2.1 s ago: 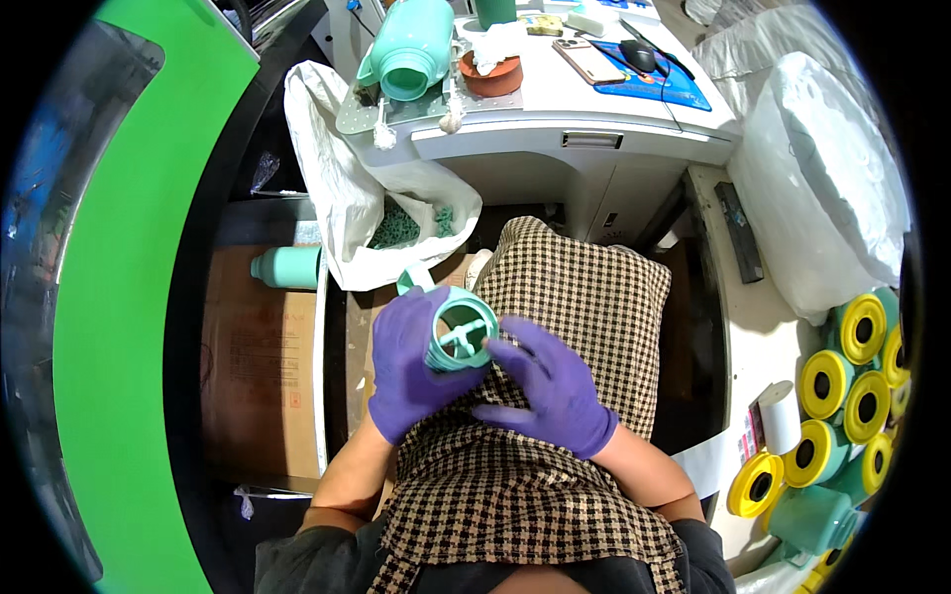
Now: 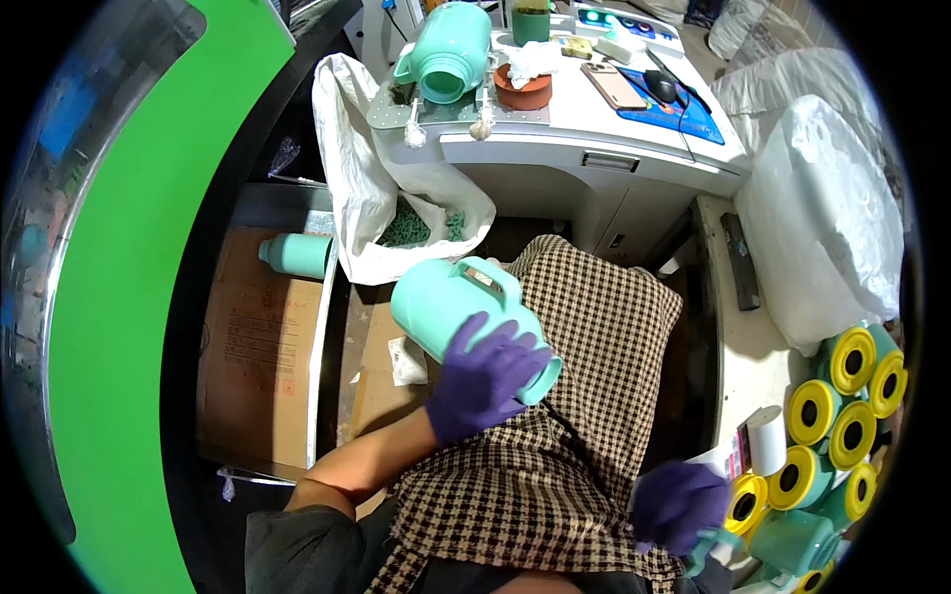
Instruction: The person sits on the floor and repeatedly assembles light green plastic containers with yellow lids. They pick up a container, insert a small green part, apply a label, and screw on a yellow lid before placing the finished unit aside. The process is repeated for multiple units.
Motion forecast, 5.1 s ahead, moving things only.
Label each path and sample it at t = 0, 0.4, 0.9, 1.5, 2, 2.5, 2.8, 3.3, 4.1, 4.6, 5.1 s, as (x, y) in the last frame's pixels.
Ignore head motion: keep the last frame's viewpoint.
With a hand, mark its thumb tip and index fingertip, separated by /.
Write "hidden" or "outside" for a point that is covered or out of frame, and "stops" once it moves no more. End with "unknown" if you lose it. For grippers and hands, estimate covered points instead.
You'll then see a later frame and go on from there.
light green plastic container: (468, 324) (440, 362) (471, 336) (487, 341) (461, 325) (466, 315) (464, 310) (464, 316) (588, 338) (579, 336) (580, 335)
white sealing ring: hidden hidden hidden (888, 229) (537, 336) (486, 357) hidden hidden hidden hidden hidden
roll of labels: (765, 441) (765, 441) (765, 441) (765, 441) (765, 441) (765, 441) (765, 441) (765, 441) (765, 441) (787, 405) (788, 405)
left hand: (538, 398)/(543, 352) (467, 406)/(449, 387) (469, 371)/(451, 355) (489, 372)/(467, 364) (485, 361)/(457, 303) (503, 377)/(490, 314) (509, 376)/(508, 321) (503, 381)/(502, 325) (527, 428)/(537, 427) (521, 427)/(541, 426) (513, 422)/(544, 427)
right hand: (677, 536)/(659, 540) (465, 240)/(478, 173) (856, 273)/(868, 259) (876, 210)/(879, 201) (546, 357)/(552, 353) (503, 387)/(488, 363) (497, 373)/(487, 350) (513, 395)/(489, 371) (738, 487)/(748, 482) (709, 456)/(732, 438) (716, 444)/(726, 443)

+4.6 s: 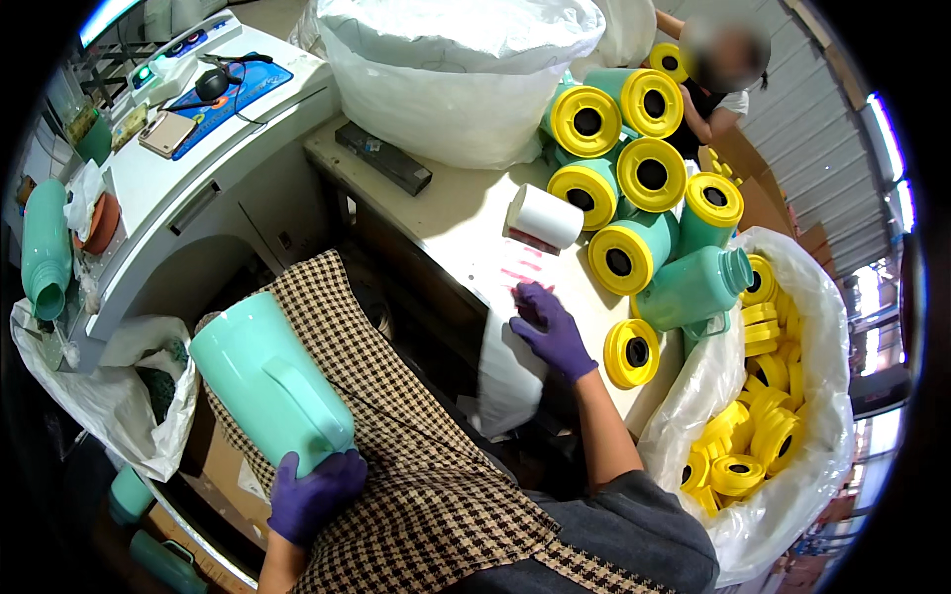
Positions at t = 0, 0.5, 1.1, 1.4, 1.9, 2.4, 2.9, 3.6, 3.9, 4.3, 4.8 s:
light green plastic container: (273, 386) (272, 385) (281, 381) (281, 384) (178, 479) hidden (41, 251) stops
light green plastic container: (46, 247) (46, 247) (46, 247) (46, 247) (46, 247) (104, 337) (392, 372) (299, 470) (249, 431) (238, 400) (225, 406)
yellow lid: (632, 352) (632, 352) (632, 352) (632, 352) (632, 352) (632, 352) (632, 352) (632, 352) (635, 343) (608, 343) (380, 386)
red and white label: hidden (510, 298) (285, 333) (255, 346) hidden hidden hidden hidden hidden hidden hidden
left hand: (336, 475)/(346, 459) (326, 477)/(348, 459) (331, 463)/(354, 452) (317, 455)/(348, 445) (225, 554)/(186, 552) (119, 499)/(87, 531) (80, 268)/(49, 275) (263, 489)/(225, 385) (162, 449)/(128, 395) (204, 470)/(166, 456) (174, 483)/(173, 464)
right hand: (515, 324)/(521, 290) (511, 309)/(520, 299) (301, 316)/(303, 317) (255, 333)/(273, 328) (125, 293)/(91, 279) (212, 323)/(187, 301) (510, 368)/(517, 327) (367, 450)/(339, 397) (596, 347)/(623, 324) (571, 374)/(599, 354) (415, 377)/(411, 338)

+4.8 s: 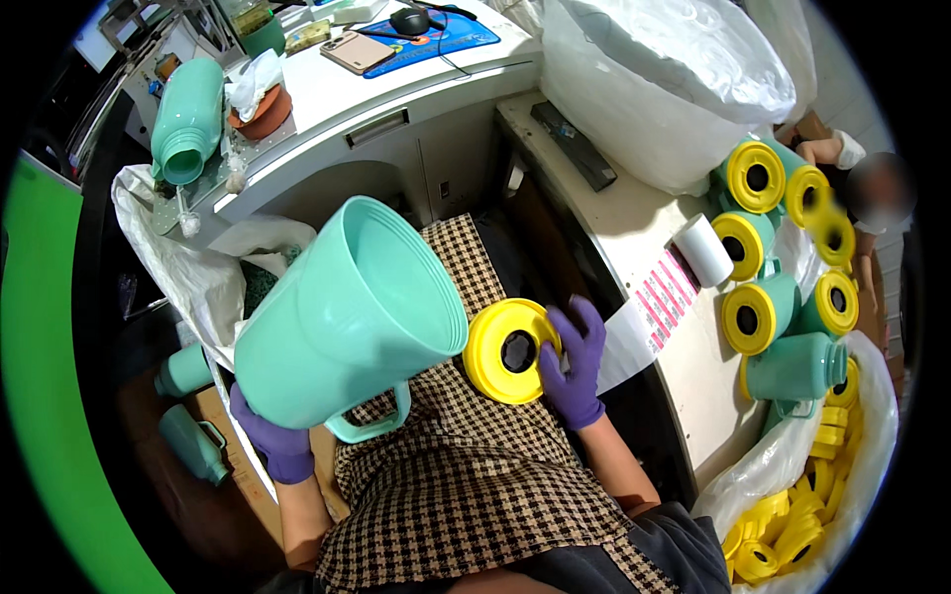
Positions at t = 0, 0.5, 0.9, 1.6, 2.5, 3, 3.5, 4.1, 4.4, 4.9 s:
light green plastic container: (349, 319) (424, 367) (417, 363) (456, 411) (816, 241) (811, 230) hidden hidden hidden hidden
light green plastic container: (183, 371) (183, 371) (183, 371) (183, 371) (183, 371) (183, 371) (183, 371) (181, 370) (182, 368) (195, 392)
yellow lid: (513, 350) (548, 290) (538, 321) (583, 389) (757, 274) (801, 236) hidden hidden hidden hidden
left hand: (255, 374)/(263, 356) (286, 377)/(307, 363) (331, 384)/(314, 357) (280, 366)/(306, 347) (398, 359)/(398, 305) (316, 393)/(310, 384) (224, 415)/(225, 412) (206, 380)/(208, 370) (206, 370)/(207, 361) (200, 415)/(186, 413)
right hand: (542, 354)/(554, 317) (584, 327)/(585, 268) (565, 392)/(558, 303) (653, 323)/(601, 221) (786, 303)/(774, 271) (517, 246)/(519, 204) (560, 235)/(553, 215) (483, 321)/(469, 293) (480, 324)/(463, 302) (449, 338)/(429, 302)

